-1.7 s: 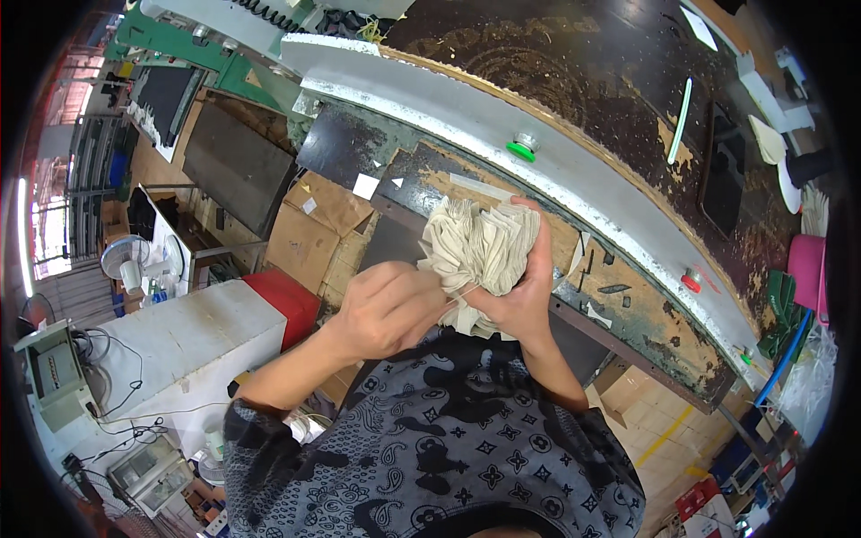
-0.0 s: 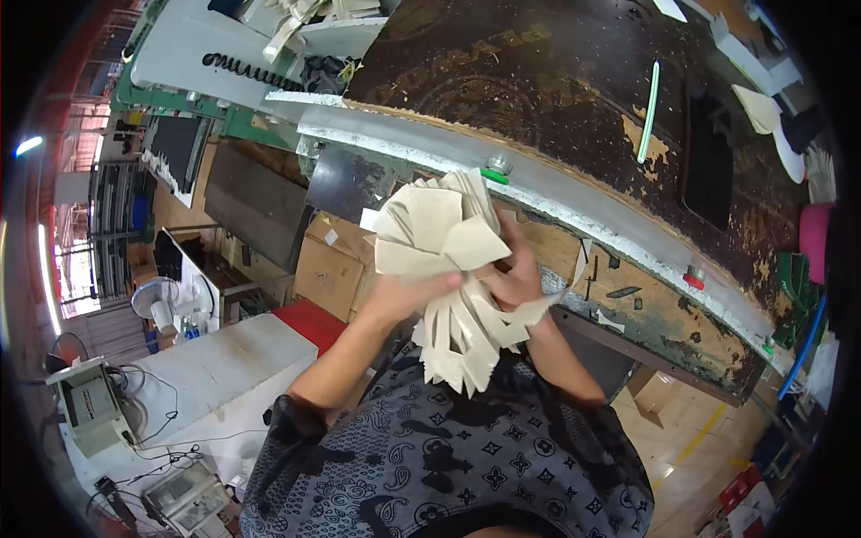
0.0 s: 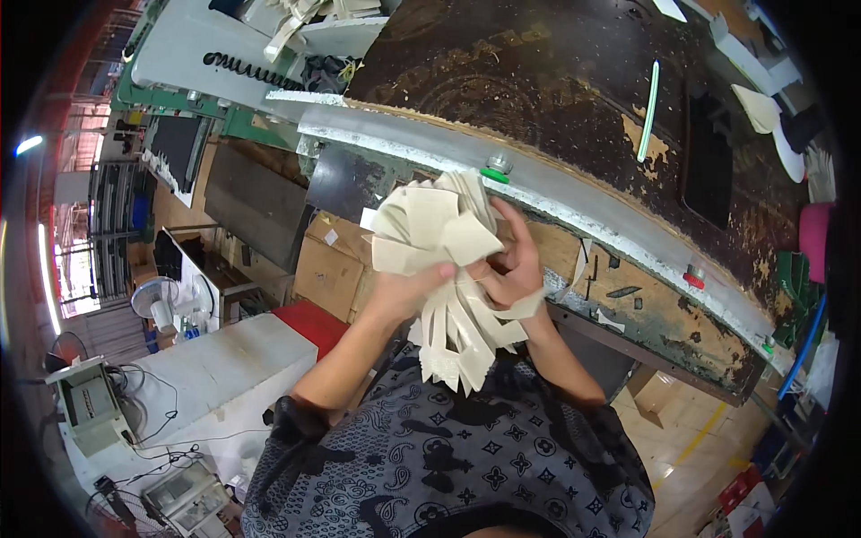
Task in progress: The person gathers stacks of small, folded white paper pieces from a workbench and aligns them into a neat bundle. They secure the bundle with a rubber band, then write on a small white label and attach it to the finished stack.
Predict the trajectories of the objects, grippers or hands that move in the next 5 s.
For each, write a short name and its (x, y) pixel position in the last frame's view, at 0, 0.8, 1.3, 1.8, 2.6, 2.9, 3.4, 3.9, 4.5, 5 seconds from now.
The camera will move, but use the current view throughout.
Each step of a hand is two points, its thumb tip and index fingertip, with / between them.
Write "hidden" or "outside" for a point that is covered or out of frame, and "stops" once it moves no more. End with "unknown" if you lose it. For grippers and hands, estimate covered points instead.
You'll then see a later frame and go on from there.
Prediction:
bundle of cream cut pieces: (448, 276) (508, 299) (543, 271) (507, 297) (497, 291) (503, 79) (494, 62) (513, 74) stops
left hand: (452, 269)/(440, 214) (496, 248)/(452, 191) (472, 259)/(464, 223) (485, 286)/(467, 225) (480, 309)/(340, 82) (498, 21)/outside (474, 18)/outside (391, 29)/outside (769, 312)/(804, 278) (805, 178)/(811, 163)
right hand: (466, 263)/(478, 217) (491, 311)/(505, 241) (509, 281)/(548, 225) (507, 322)/(507, 259) (455, 394)/(537, 160) (477, 136)/(552, 69) (507, 177)/(514, 100) (725, 359)/(780, 331) (808, 210)/(813, 167) (826, 209)/(822, 183)

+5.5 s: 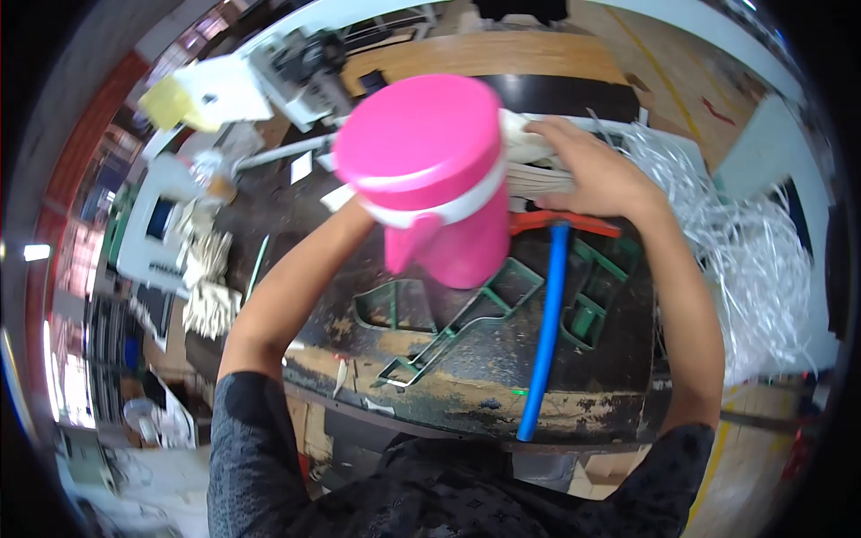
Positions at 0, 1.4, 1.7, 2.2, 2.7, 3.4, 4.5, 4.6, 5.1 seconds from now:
green striped pen: (257, 266) (257, 266) (257, 266) (260, 279) (251, 289) (254, 310) (271, 321) (275, 347) (297, 300)
white paper label: hidden (328, 308) (333, 311) (313, 331) (333, 299) (334, 328) (275, 309) (275, 309) (304, 310)
white paper label: hidden (309, 320) (292, 316) (267, 311) (293, 323) (296, 343) (247, 303) stops
small stack of cream cut pieces: (531, 151) (480, 153) stops
left hand: (452, 192)/(460, 159) (322, 340)/(324, 325) (266, 292)/(260, 277) (255, 292)/(249, 272) (261, 312)/(255, 286) (262, 328)/(255, 306) (269, 345)/(269, 311) (271, 355)/(268, 323) (302, 340)/(297, 323)
right hand: (549, 200)/(534, 129) (327, 367)/(320, 348) (338, 350)/(339, 318) (337, 346)/(323, 341) (347, 329)/(350, 312) (368, 372)/(352, 349) (293, 337)/(277, 322) (289, 332)/(282, 325) (286, 309)/(291, 305)

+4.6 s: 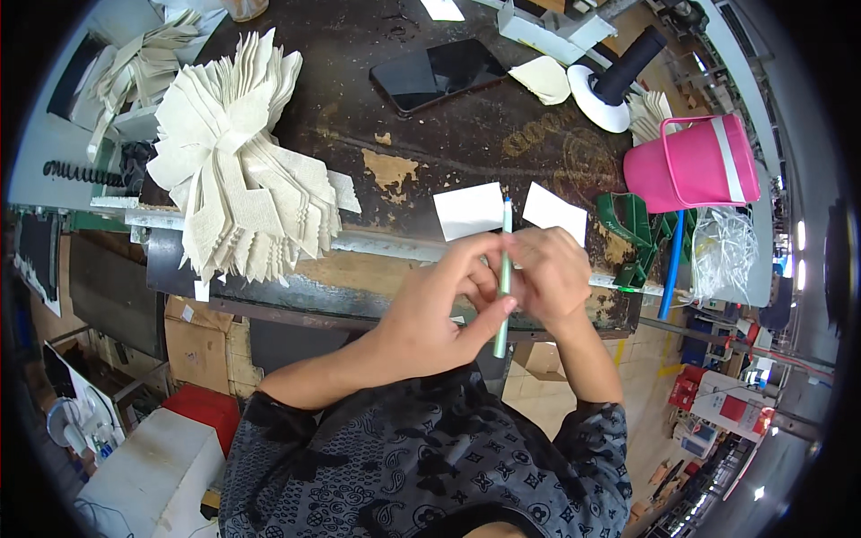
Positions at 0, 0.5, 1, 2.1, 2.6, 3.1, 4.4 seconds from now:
green striped pen: (504, 276) (547, 203) (544, 195) (548, 192) (549, 203) (558, 204) (597, 211)
left hand: (490, 291)/(495, 237) (444, 257)/(454, 232) (447, 253)/(459, 235) (444, 255)/(456, 238) (443, 255)/(457, 236) (442, 256)/(456, 237) (448, 262)/(451, 250)
right hand: (500, 249)/(515, 240) (469, 210)/(470, 204) (480, 211)/(476, 203) (487, 203)/(485, 198) (489, 213)/(490, 207) (493, 211)/(496, 206) (529, 218)/(529, 214)

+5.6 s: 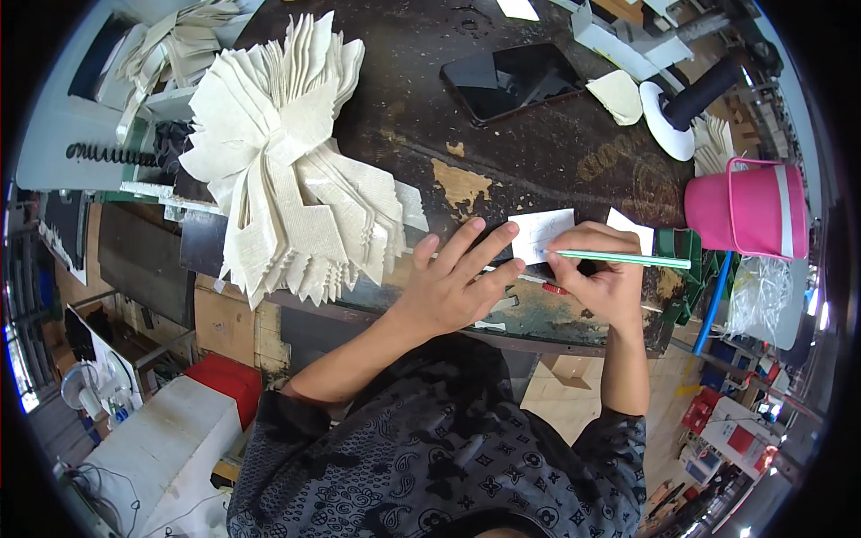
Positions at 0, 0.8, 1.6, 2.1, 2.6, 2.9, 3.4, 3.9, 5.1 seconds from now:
bundle of cream cut pieces: (293, 161) (293, 161) (293, 161) (293, 161) (293, 161) (293, 161) (306, 159) (318, 164) (295, 167)
green striped pen: (619, 257) (625, 251) (648, 260) (538, 123) stops
white paper label: (541, 235) (541, 234) (539, 233) (546, 296) (455, 412) (237, 377) (209, 154) (259, 129) (283, 99)
left hand: (499, 272)/(512, 264) (500, 272)/(513, 262) (500, 269)/(509, 261) (508, 309)/(502, 317) (463, 426)/(454, 392) (268, 378)/(247, 370) (206, 156)/(205, 137) (245, 128)/(244, 113) (273, 104)/(279, 91)
right hand: (552, 256)/(554, 248) (561, 251)/(564, 243) (582, 242)/(583, 234) (664, 258)/(689, 220) (476, 383)/(474, 398) (411, 306)/(413, 285) (315, 158)/(300, 145) (336, 153)/(323, 124) (319, 140)/(304, 121)

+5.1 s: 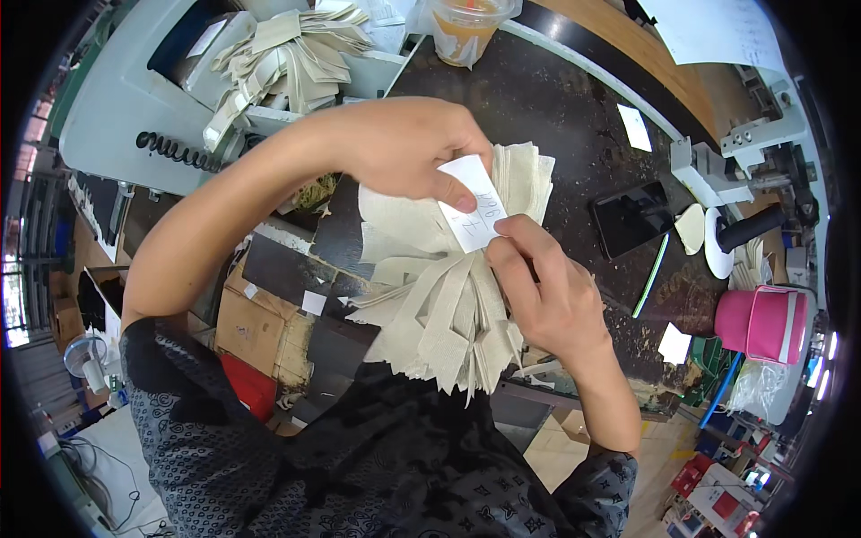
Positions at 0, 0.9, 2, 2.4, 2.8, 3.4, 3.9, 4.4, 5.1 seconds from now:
bundle of cream cut pieces: (457, 262) (460, 271) (448, 268) (444, 265) (436, 264) (439, 262) (442, 261) (442, 263) (418, 256)
white paper label: (472, 203) (467, 219) (472, 208) (470, 206) (475, 210) (478, 214) (474, 215) (469, 215) (453, 245)
left hand: (464, 206)/(465, 190) (473, 229)/(456, 203) (421, 248)/(443, 242) (439, 270)/(445, 249) (415, 263)/(431, 237) (421, 269)/(437, 253) (430, 281)/(450, 251) (430, 272)/(444, 250) (406, 318)/(436, 286)
right hand: (505, 259)/(503, 243) (505, 257)/(497, 236) (484, 254)/(479, 233) (475, 263)/(471, 246) (478, 261)/(470, 241) (483, 248)/(480, 236) (495, 250)/(492, 239) (485, 260)/(481, 245) (447, 340)/(437, 310)

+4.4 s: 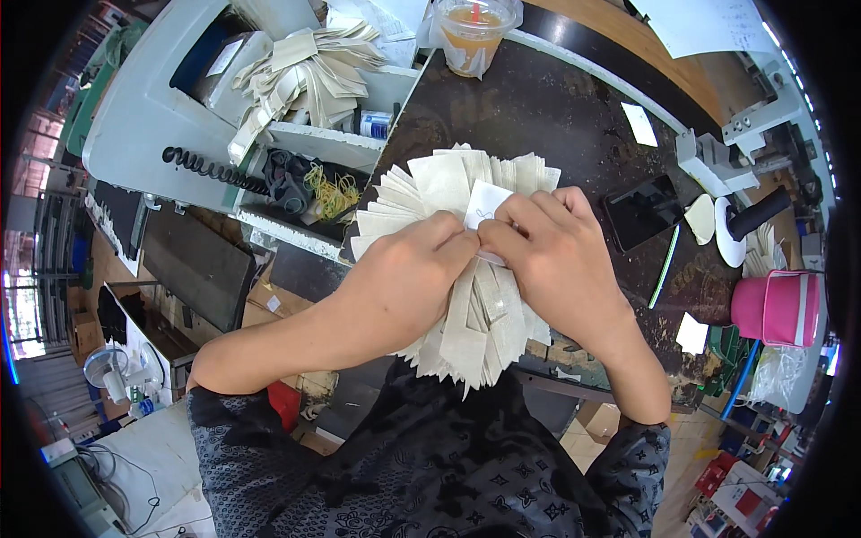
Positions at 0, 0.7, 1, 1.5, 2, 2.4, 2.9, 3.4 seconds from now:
bundle of cream cut pieces: (464, 262) (450, 260) (455, 263) (448, 266) (443, 270) (449, 280) (446, 288) (448, 381)
white paper label: (487, 215) (474, 244) (470, 239) (474, 244) (462, 251) (476, 257) (480, 269) (484, 387)
left hand: (454, 270)/(466, 249) (433, 314)/(460, 282) (431, 282)/(449, 264) (436, 304)/(453, 278) (444, 283)/(446, 274) (453, 285)/(452, 275) (435, 323)/(418, 302) (473, 424)/(451, 381)
right hand: (505, 257)/(500, 242) (472, 335)/(462, 306) (467, 372)/(474, 313) (491, 303)/(479, 279) (490, 302)/(478, 281) (493, 305)/(481, 290) (478, 313)/(515, 270) (478, 419)/(481, 348)

